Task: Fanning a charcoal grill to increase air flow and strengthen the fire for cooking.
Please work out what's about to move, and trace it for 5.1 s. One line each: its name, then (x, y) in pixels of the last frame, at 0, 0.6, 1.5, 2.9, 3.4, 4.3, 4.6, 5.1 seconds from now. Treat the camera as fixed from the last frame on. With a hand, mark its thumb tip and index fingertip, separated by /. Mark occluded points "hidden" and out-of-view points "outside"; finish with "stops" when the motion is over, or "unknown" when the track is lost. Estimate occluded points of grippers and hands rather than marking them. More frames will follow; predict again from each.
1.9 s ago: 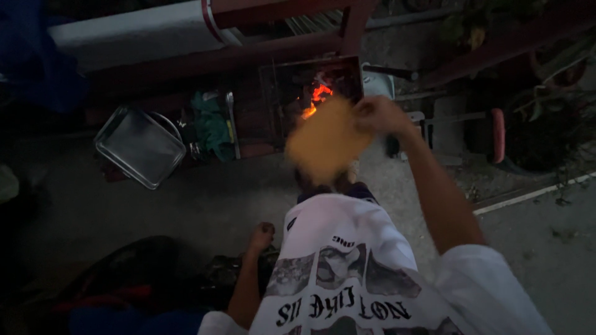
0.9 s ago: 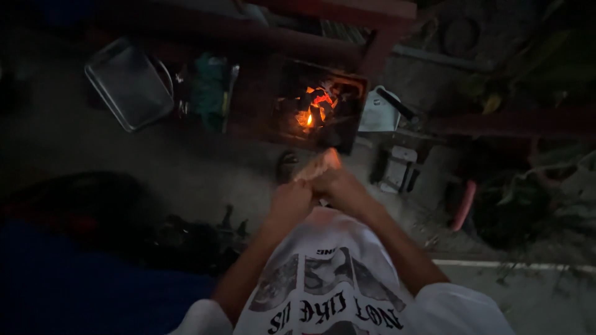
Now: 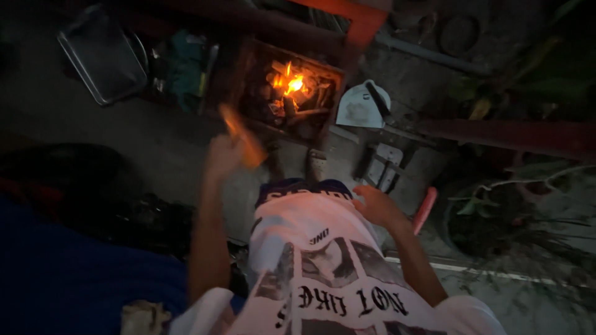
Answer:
yellow plastic lid: (243, 136) (254, 92) (332, 162) (286, 149) (279, 151) (269, 135) (281, 140) (278, 149)
left hand: (248, 137)/(244, 147) (223, 118)/(231, 119) (310, 166)/(301, 161) (243, 190)/(244, 188) (235, 182)/(235, 182) (221, 177)/(222, 177) stops
right hand: (355, 203)/(356, 193) (358, 199)/(360, 186) (354, 168)/(358, 157) (310, 128)/(315, 124) (301, 134)/(304, 125) (307, 124)/(313, 114) (309, 127)/(316, 122) (301, 137)/(307, 127)

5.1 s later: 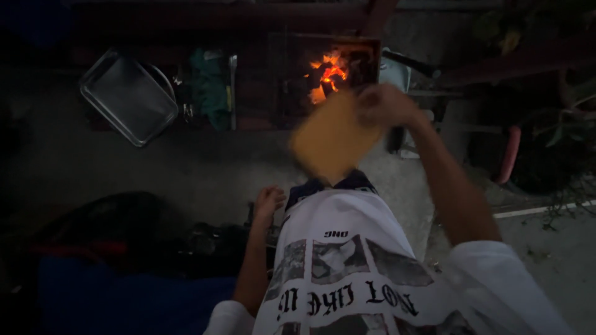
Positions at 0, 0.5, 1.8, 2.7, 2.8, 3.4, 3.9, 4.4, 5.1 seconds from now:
yellow plastic lid: (337, 137) (327, 139) (357, 87) (350, 120) (358, 90) (385, 14) (381, 32) (375, 54) (393, 86)
left hand: (278, 189)/(277, 188) (280, 190)/(281, 190) (290, 190)/(286, 191) (310, 201)/(308, 199) (312, 202)/(308, 199) (316, 203)/(313, 202) (316, 206)/(314, 208) (319, 207)/(315, 208) (292, 191)/(288, 191)
right hand: (361, 116)/(361, 105) (356, 117)/(357, 105) (376, 91)/(377, 79) (380, 85)/(370, 76) (381, 78)/(374, 72) (385, 52)/(382, 41) (376, 59)/(379, 51) (380, 53)/(382, 48) (412, 80)/(413, 74)

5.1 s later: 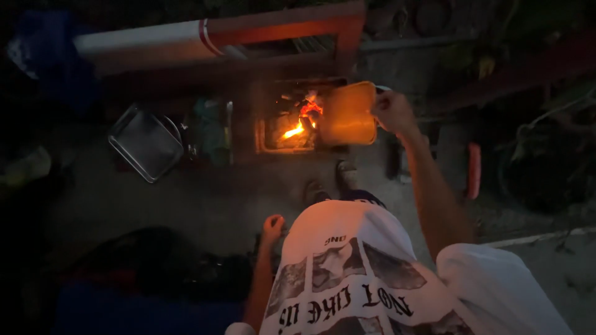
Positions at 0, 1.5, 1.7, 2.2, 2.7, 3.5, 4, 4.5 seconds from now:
yellow plastic lid: (348, 114) (260, 94) (230, 70) (247, 118) (266, 85) (258, 112) (337, 195) (320, 172)
left hand: (282, 216)/(280, 216) (235, 110)/(226, 125) (227, 102)/(232, 111) (229, 94)/(225, 106) (240, 96)/(230, 89) (252, 104)/(248, 112) (306, 192)/(303, 199) (269, 223)/(269, 225)
right hand: (362, 107)/(366, 102) (385, 276)/(388, 274) (385, 278)/(388, 275) (396, 262)/(396, 259) (393, 266)/(395, 263) (391, 258)/(392, 255) (370, 208)/(371, 212) (344, 156)/(345, 152)

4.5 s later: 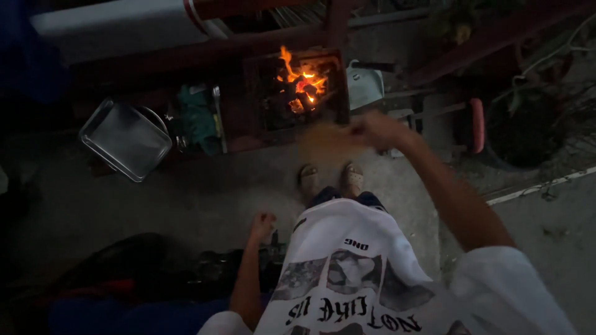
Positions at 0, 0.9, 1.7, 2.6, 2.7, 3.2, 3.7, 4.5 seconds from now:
yellow plastic lid: (331, 143) (357, 83) (360, 80) (316, 183) (320, 167) (397, 204) (410, 191) (316, 196)
left hand: (273, 211)/(272, 213) (266, 218)/(269, 220) (267, 223)/(269, 226) (270, 226)/(271, 230) (271, 228)/(271, 230) (274, 239)/(273, 239) (314, 232)/(311, 232) (303, 216)/(300, 214)
right hand: (355, 123)/(353, 120) (349, 118)/(351, 112) (352, 117)/(355, 113) (340, 160)/(338, 153) (352, 156)/(354, 152) (408, 211)/(413, 214) (424, 209)/(424, 210) (342, 203)/(342, 194)

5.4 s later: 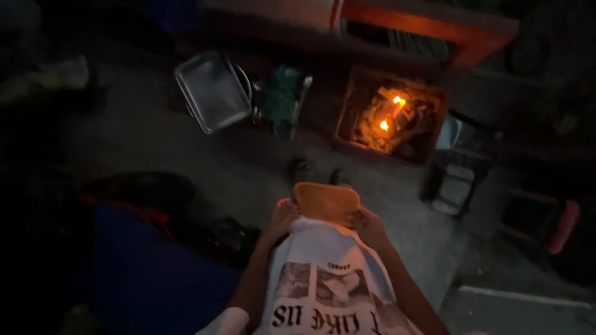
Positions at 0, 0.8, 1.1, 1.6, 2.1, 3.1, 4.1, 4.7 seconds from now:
yellow plastic lid: (327, 204) (309, 208) (303, 208) (291, 199) (297, 201) (300, 203) (300, 200) (295, 180)
rectangular metal tray: (212, 91) (211, 93) (217, 92) (167, 127) (210, 105) (213, 88) stops
metal tongs: (301, 105) (301, 105) (301, 105) (301, 105) (301, 105) (301, 105) (279, 128) (255, 116)
left hand: (298, 209)/(289, 200) (224, 136)/(220, 137) (229, 141)/(228, 138) (173, 175)/(176, 178) (203, 148)/(197, 149) (252, 145)/(249, 139) (266, 159)/(269, 158) (228, 155)/(233, 147)
right hand: (345, 215)/(348, 213) (321, 224)/(327, 226) (312, 229)/(320, 229) (304, 213)/(310, 219) (312, 216)/(314, 227) (311, 223)/(318, 227) (305, 225)/(311, 225) (299, 202)/(299, 204)

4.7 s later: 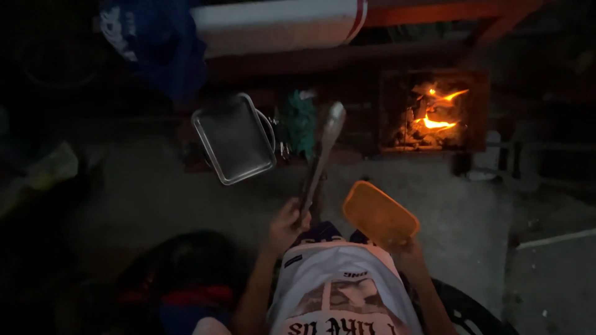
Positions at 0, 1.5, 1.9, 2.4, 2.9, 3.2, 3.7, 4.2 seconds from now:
yellow plastic lid: (381, 216) (374, 218) (397, 290) (377, 283) (341, 155) (322, 146) (306, 113) (306, 113)
metal tongs: (319, 163) (362, 178) (384, 174) (399, 168) (228, 149) (210, 209) (224, 200) (390, 181)
left hand: (298, 212)/(300, 201) (329, 210)/(339, 224) (347, 211)/(354, 229) (376, 216)/(355, 180) (229, 192)/(239, 191) (229, 241)/(233, 238) (248, 250)/(254, 245) (379, 232)/(386, 215)
right hand: (389, 236)/(391, 238) (400, 230)/(404, 218) (431, 213)/(407, 186) (370, 197)/(377, 196) (369, 167)/(369, 172) (328, 164)/(331, 155) (311, 183)/(307, 182) (379, 245)/(375, 229)

